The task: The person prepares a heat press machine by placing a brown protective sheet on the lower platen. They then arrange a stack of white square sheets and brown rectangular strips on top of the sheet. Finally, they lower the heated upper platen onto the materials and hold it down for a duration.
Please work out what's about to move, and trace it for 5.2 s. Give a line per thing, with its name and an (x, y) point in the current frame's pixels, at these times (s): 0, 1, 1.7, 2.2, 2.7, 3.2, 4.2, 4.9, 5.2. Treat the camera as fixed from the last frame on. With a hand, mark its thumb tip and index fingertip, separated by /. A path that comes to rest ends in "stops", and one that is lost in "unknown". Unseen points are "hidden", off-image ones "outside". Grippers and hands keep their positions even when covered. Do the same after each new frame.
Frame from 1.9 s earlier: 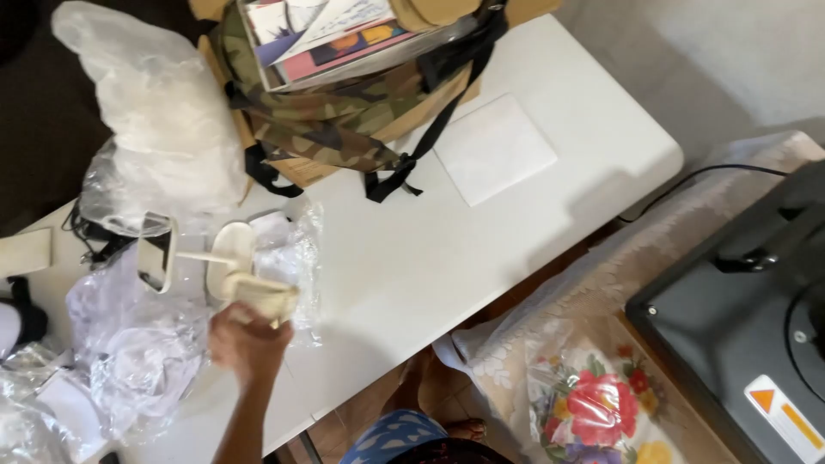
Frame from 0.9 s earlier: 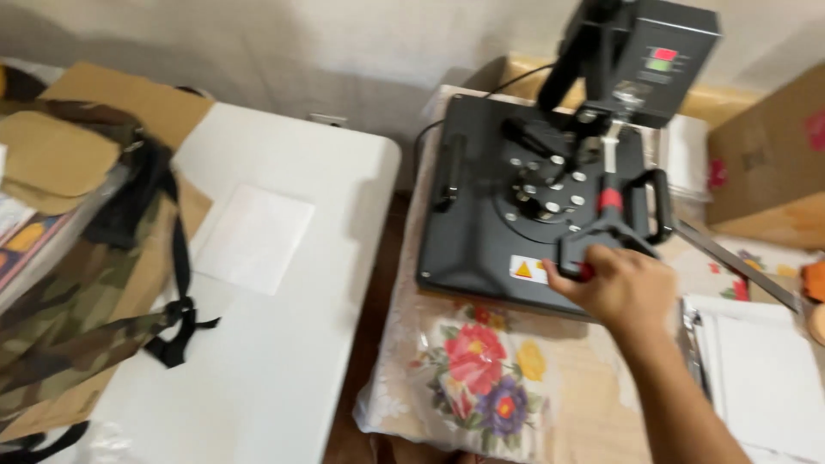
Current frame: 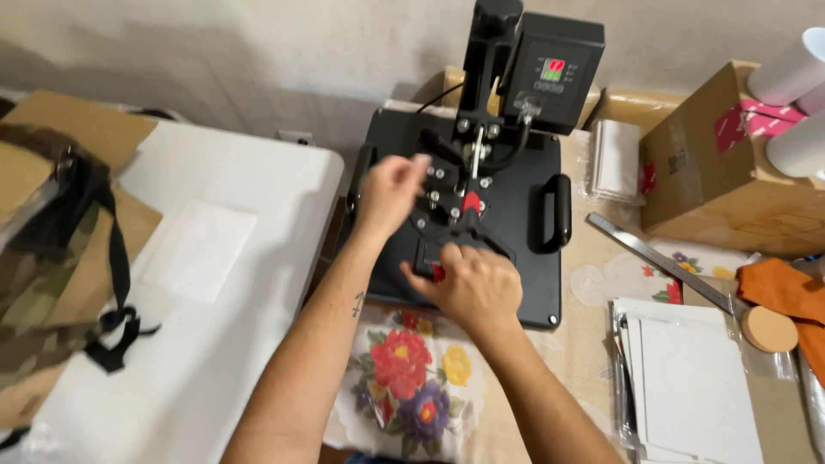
black heat press: (460, 200) (446, 144) (455, 166) (457, 180) (453, 182) (408, 170) (359, 87) (360, 78) (362, 78)
left hand: (429, 166)/(420, 180) (372, 166)/(357, 135) (368, 163)/(354, 130) (368, 161)/(356, 130) (365, 157)/(357, 123) (339, 118)/(343, 88) (330, 164)/(334, 153) (314, 133)/(319, 124) (316, 134)/(321, 122)
right hand: (408, 270)/(452, 276) (450, 170)/(510, 162) outside (610, 45)/(605, 53) (564, 170)/(554, 160) (482, 234)/(495, 189) (345, 172)/(358, 150) (326, 145)/(342, 131) (329, 145)/(347, 126)

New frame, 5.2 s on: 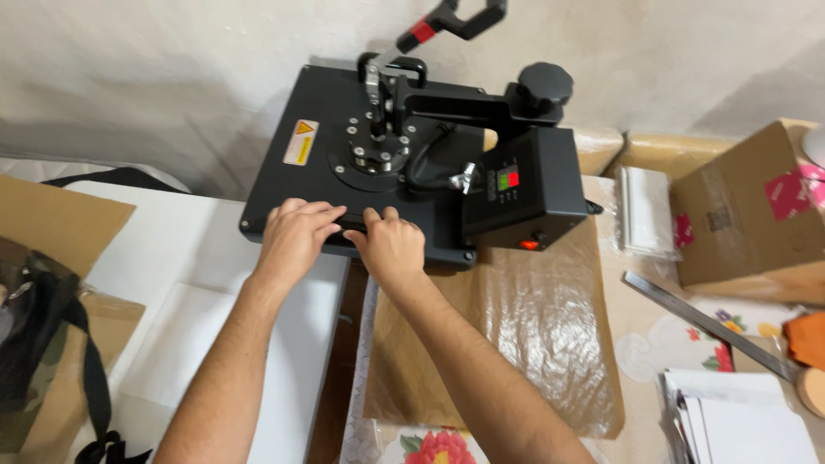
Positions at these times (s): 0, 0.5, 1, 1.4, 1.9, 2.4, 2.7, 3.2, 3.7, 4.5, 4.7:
brown protective sheet: (496, 322) (496, 322) (496, 322) (498, 336) (499, 329) (498, 329) (500, 328) (496, 344) (493, 357) (503, 385) (516, 412)
left hand: (337, 229)/(342, 212) (331, 246)/(335, 241) (376, 287)/(368, 283) (377, 281)/(368, 279) (375, 282)/(368, 279) (372, 285)/(366, 282) (378, 286)/(371, 283) (372, 298)/(364, 296) (364, 309)/(358, 308) (355, 345)/(352, 339) (354, 373)/(351, 365)
right hand: (353, 241)/(372, 215) (568, 299)/(569, 300) (606, 294)/(609, 298) (607, 298)/(607, 302) (606, 300)/(610, 309) (608, 298)/(605, 304) (608, 299)/(607, 300) (609, 310)/(608, 311) (613, 323)/(612, 324) (646, 370)/(642, 369) (661, 388)/(654, 383)

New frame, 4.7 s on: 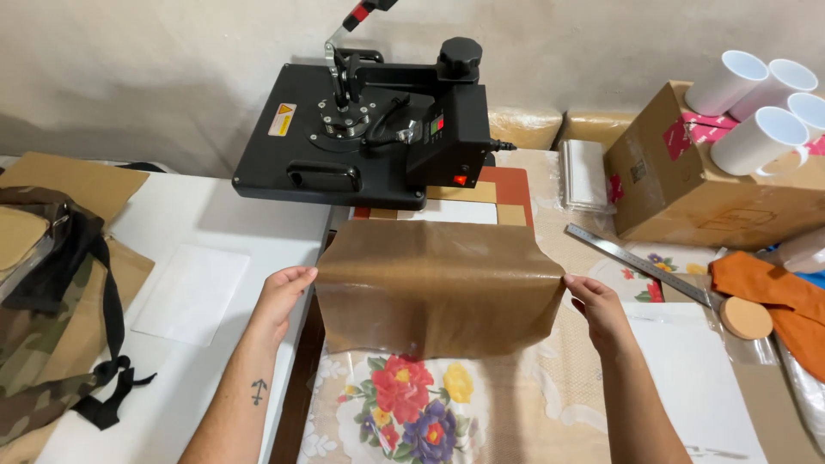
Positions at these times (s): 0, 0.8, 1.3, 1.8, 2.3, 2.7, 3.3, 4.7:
brown protective sheet: (438, 284) outside (475, 399) (462, 324) stops
brown cardboard strip: hidden (446, 300) (446, 300) (446, 300) (446, 296) (445, 299) (445, 305) (437, 383)
left hand: (316, 269)/(316, 268) (305, 447)/(309, 442) (354, 333)/(344, 335) (340, 331)/(341, 324) (384, 285)/(393, 299) (382, 284)/(390, 300) (378, 289)/(386, 306) (368, 355)/(369, 352)
right hand: (563, 275)/(562, 278) (665, 413)/(658, 418) (548, 336)/(550, 335) (561, 321)/(548, 321) (537, 288)/(508, 305) (536, 284)/(508, 303) (538, 291)/(507, 310) (501, 376)/(500, 378)

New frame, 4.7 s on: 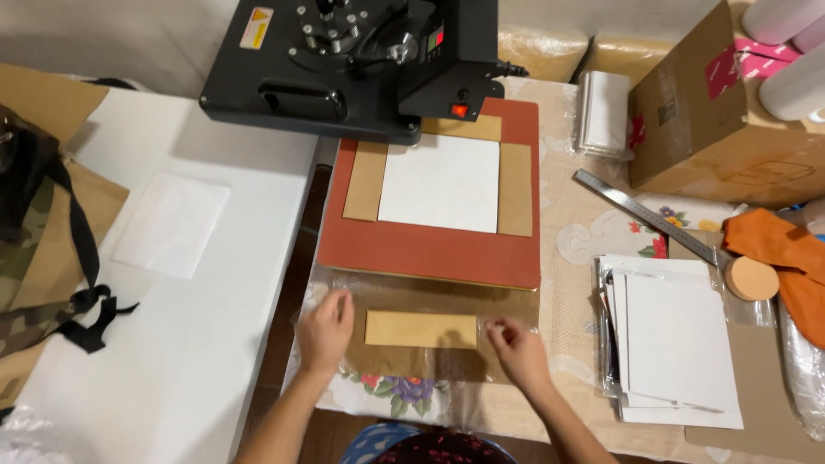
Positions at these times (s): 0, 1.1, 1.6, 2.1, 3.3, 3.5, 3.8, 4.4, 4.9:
left hand: (350, 299)/(352, 295) (377, 225)/(373, 231) (358, 219)/(348, 216) (363, 221)/(329, 215) (371, 197)/(368, 203) (367, 207)/(374, 221) (370, 195)/(376, 214) (370, 191)/(377, 213) (367, 206)/(375, 228)
right hand: (487, 326)/(486, 328) (497, 238)/(504, 241) (515, 237)/(523, 241) (512, 230)/(547, 225) (517, 208)/(502, 221) (521, 206)/(499, 225) (524, 200)/(499, 224) (522, 200)/(498, 224) (520, 216)/(497, 239)

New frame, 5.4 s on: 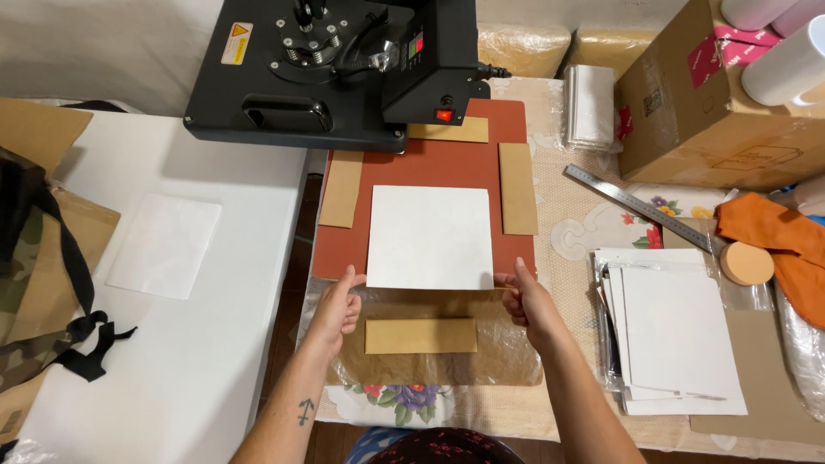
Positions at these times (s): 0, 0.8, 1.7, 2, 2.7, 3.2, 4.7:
white square sheet: (431, 237) (427, 252) (414, 280) (397, 283) (376, 299) (250, 376) (129, 156)
left hand: (350, 264)/(364, 282) (353, 284)/(362, 292) (341, 303)/(340, 302) (321, 301)/(321, 302) (297, 323)/(300, 322) (167, 438)/(174, 435) (88, 257)/(66, 249)
right hand: (520, 257)/(495, 280) (497, 297)/(488, 304) (492, 304)/(493, 318) (480, 290)/(479, 301) (443, 302)/(443, 304) (303, 334)/(306, 335) (158, 145)/(161, 149)

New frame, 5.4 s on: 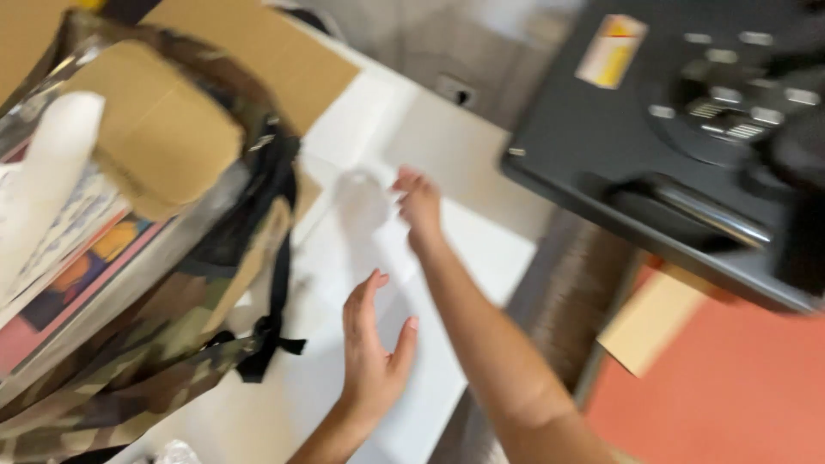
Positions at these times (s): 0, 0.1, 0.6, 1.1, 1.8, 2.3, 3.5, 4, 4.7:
left hand: (410, 318)/(378, 273) (397, 341)/(361, 300) outside outside outside outside outside outside outside
right hand: (408, 181)/(400, 174) (369, 251)/(361, 246) outside outside outside outside outside outside outside

